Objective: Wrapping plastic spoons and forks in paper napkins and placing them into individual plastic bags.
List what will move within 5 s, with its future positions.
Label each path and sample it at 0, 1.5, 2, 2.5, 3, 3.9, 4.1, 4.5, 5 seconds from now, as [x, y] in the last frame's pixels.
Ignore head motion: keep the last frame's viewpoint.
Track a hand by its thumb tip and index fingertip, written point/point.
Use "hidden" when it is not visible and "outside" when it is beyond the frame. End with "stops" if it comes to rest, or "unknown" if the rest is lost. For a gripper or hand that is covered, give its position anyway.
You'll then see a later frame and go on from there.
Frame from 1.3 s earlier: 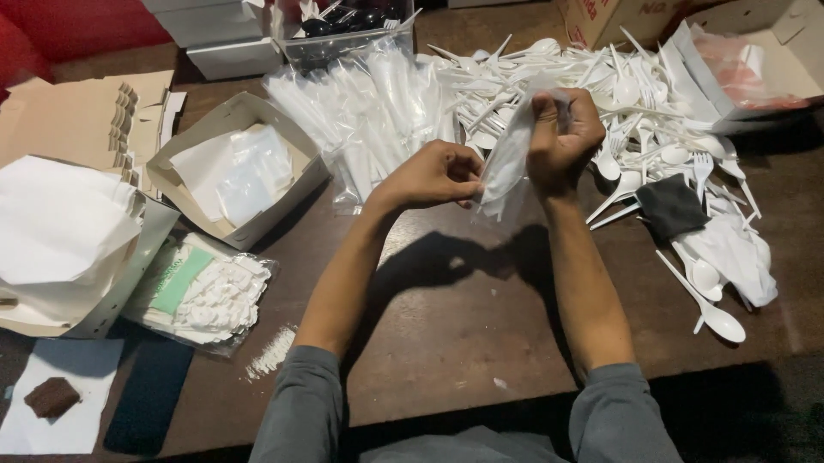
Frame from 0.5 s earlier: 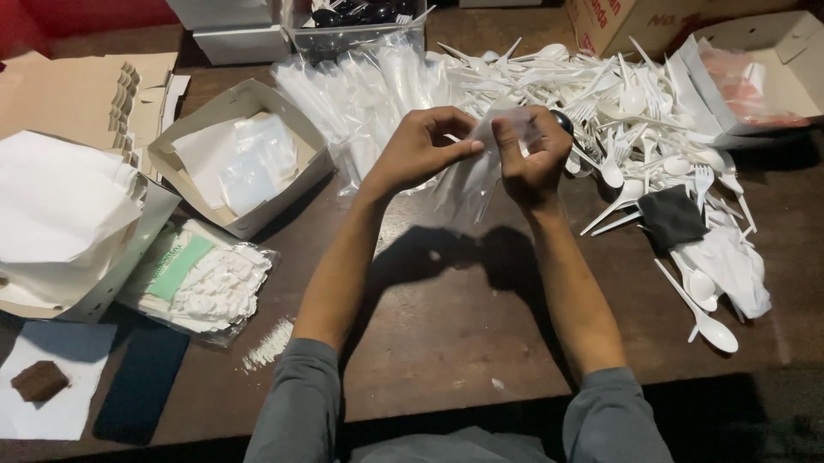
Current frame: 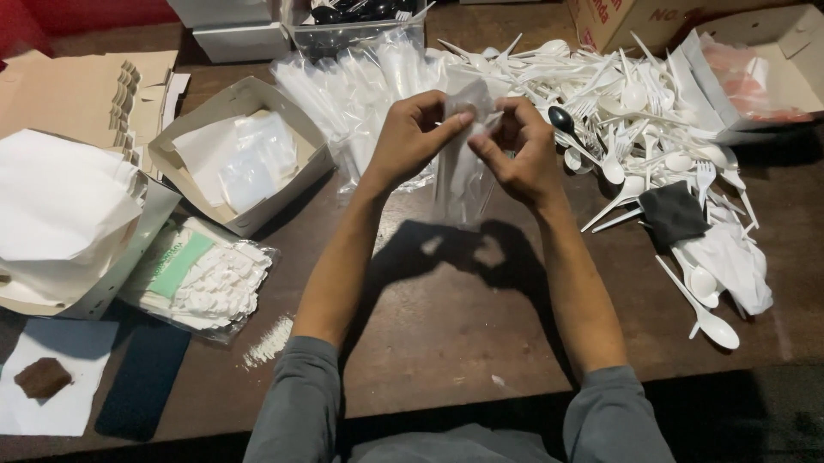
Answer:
clear plastic bag with wrapped cutlery: [463, 152] [422, 118] [434, 124] [386, 140] [327, 116] hidden hidden hidden hidden
left hand: [471, 118]/[466, 112] [405, 62]/[407, 60] [424, 70]/[427, 71] [321, 126]/[322, 116] [307, 172]/[312, 164] [301, 169]/[303, 161] [294, 160]/[296, 153] [213, 169]/[221, 157] [225, 190]/[220, 173]
right hand: [469, 135]/[490, 109] [451, 157]/[457, 137] [455, 150]/[460, 150] [406, 157]/[408, 144] [322, 103]/[318, 83] [312, 97]/[309, 81] [318, 112]/[322, 106] [254, 176]/[250, 157] [253, 183]/[247, 170]

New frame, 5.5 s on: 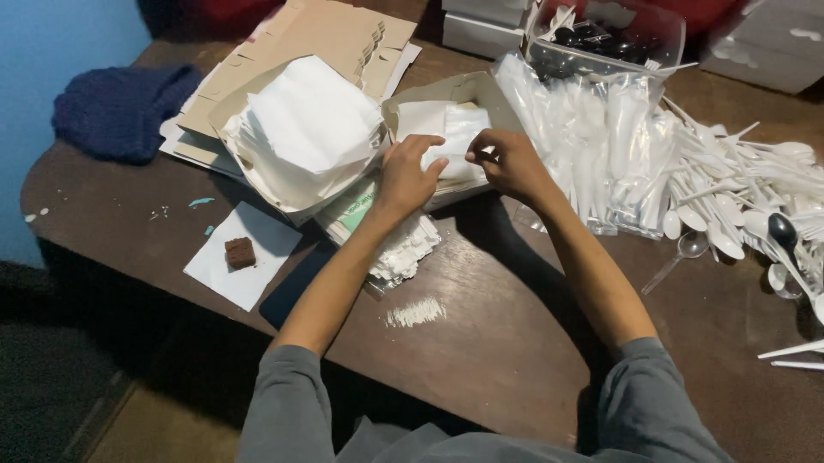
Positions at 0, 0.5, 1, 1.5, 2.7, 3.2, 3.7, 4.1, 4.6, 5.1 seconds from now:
empty clear plastic bag: [463, 135] [494, 137] [643, 200] [624, 251] [604, 257] stops
white paper napkin: [313, 114] [313, 114] [313, 114] [313, 114] [313, 114] [308, 111] [376, 125] [590, 205] [618, 305] [627, 316]
left hand: [445, 159]/[444, 140] [486, 161]/[485, 154] [580, 191]/[582, 180] [578, 227]/[585, 216] [282, 152]/[256, 150] [288, 147]/[260, 131] [352, 146]/[296, 83] [565, 205]/[551, 159] [591, 295]/[607, 251] [591, 291]/[602, 273]
right hand: [470, 158]/[470, 150] [523, 103]/[526, 109] [718, 197]/[731, 187] [662, 277]/[657, 265] [357, 189]/[358, 176] [315, 170]/[318, 166] [428, 126]/[424, 121] [680, 210]/[703, 190] [661, 316]/[651, 302] [687, 316]/[685, 308]

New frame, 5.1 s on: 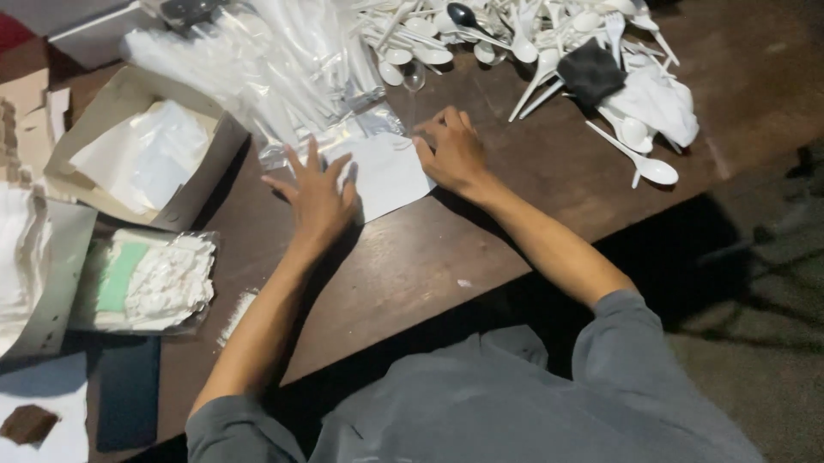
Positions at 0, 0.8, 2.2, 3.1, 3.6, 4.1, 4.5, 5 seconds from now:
white plastic spoon: [534, 80] [542, 75] [366, 177] [385, 187] stops
left hand: [348, 180]/[347, 159] [505, 108]/[506, 100] [336, 144]/[333, 142] [408, 112]/[400, 108] [500, 31]/[493, 26] [540, 30]/[522, 18] [519, 43]/[516, 11] [505, 3]/outside
right hand: [419, 140]/[419, 134] [515, 113]/[515, 109] [380, 184]/[383, 181] [447, 116]/[449, 117] [512, 60]/[517, 60] [525, 48]/[528, 48] [534, 46]/[536, 47] [534, 49]/[539, 46]

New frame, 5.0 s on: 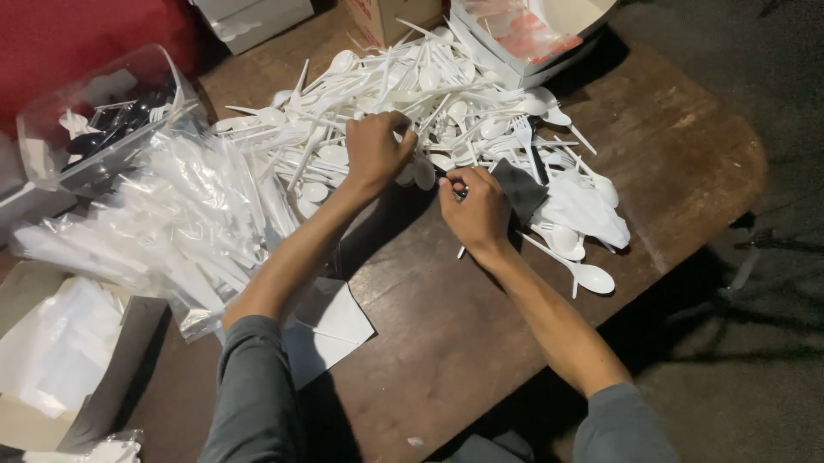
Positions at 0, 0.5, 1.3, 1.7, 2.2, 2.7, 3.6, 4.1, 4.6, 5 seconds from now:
white plastic spoon: [322, 333] [322, 333] [322, 333] [297, 327] [304, 330] [316, 329] [310, 339] [318, 322] stops
white plastic fork: [425, 125] [345, 192] [285, 330] [287, 336] [296, 338] [309, 335] [302, 347] [311, 327] stops
left hand: [410, 132]/[406, 123] [324, 190]/[325, 191] [247, 307]/[247, 299] [265, 325]/[255, 308] [280, 326]/[267, 307] [279, 330]/[261, 310] [273, 339]/[260, 323] [273, 315]/[263, 306] [284, 328]/[273, 320] [283, 331]/[271, 323]
right hand: [444, 183]/[448, 180] [403, 211]/[406, 181] [303, 335]/[307, 329] [312, 341]/[318, 336] [314, 343]/[321, 341] [329, 306]/[329, 278] [319, 296]/[314, 285] [330, 297]/[318, 284] [334, 311]/[321, 287] [337, 304]/[327, 281]

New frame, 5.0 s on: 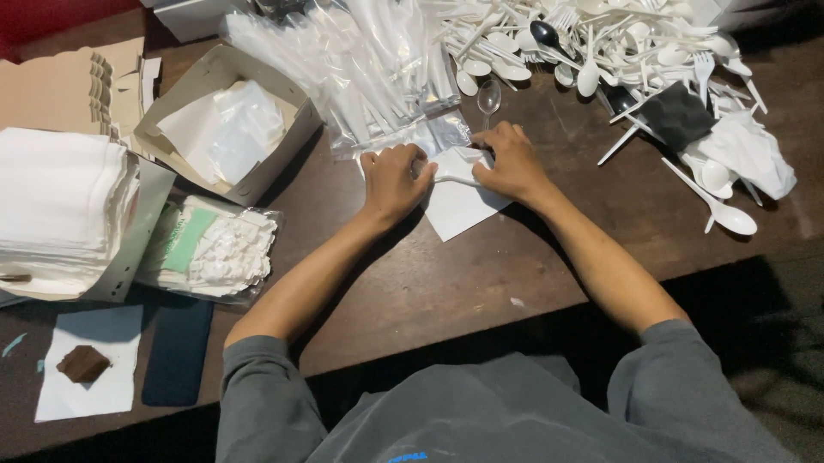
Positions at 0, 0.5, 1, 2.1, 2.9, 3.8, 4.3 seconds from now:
white paper napkin: [458, 190] [456, 184] [461, 188] [476, 198] [474, 205] [467, 211] [476, 214]
left hand: [434, 164]/[422, 157] [432, 165]/[421, 158] [431, 165]/[422, 159] [441, 170]/[431, 163] [449, 180]/[437, 171] [444, 182]/[443, 159] [455, 196]/[455, 193]
right hand: [477, 166]/[473, 144] [470, 155]/[462, 150] [481, 161]/[479, 142] [489, 158]/[489, 151] [474, 170]/[475, 169] [472, 197]/[475, 200] [477, 197]/[471, 196]

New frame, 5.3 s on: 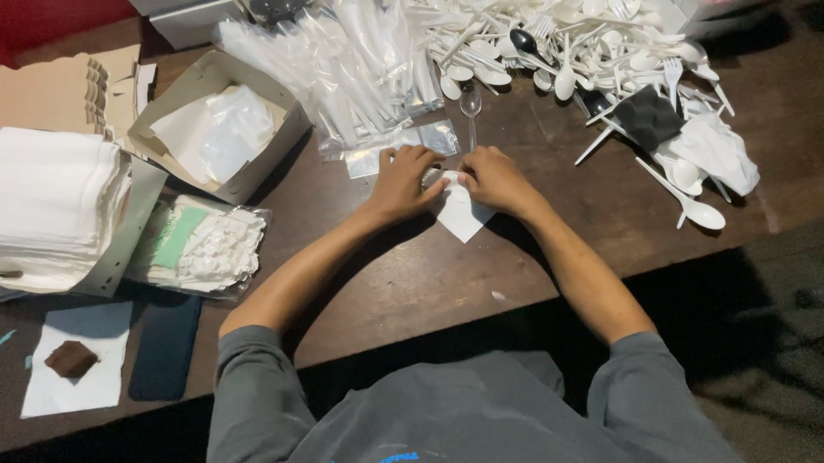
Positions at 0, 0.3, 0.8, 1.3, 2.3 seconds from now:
white paper napkin: [460, 205] [462, 203] [454, 196] [448, 198] [444, 193]

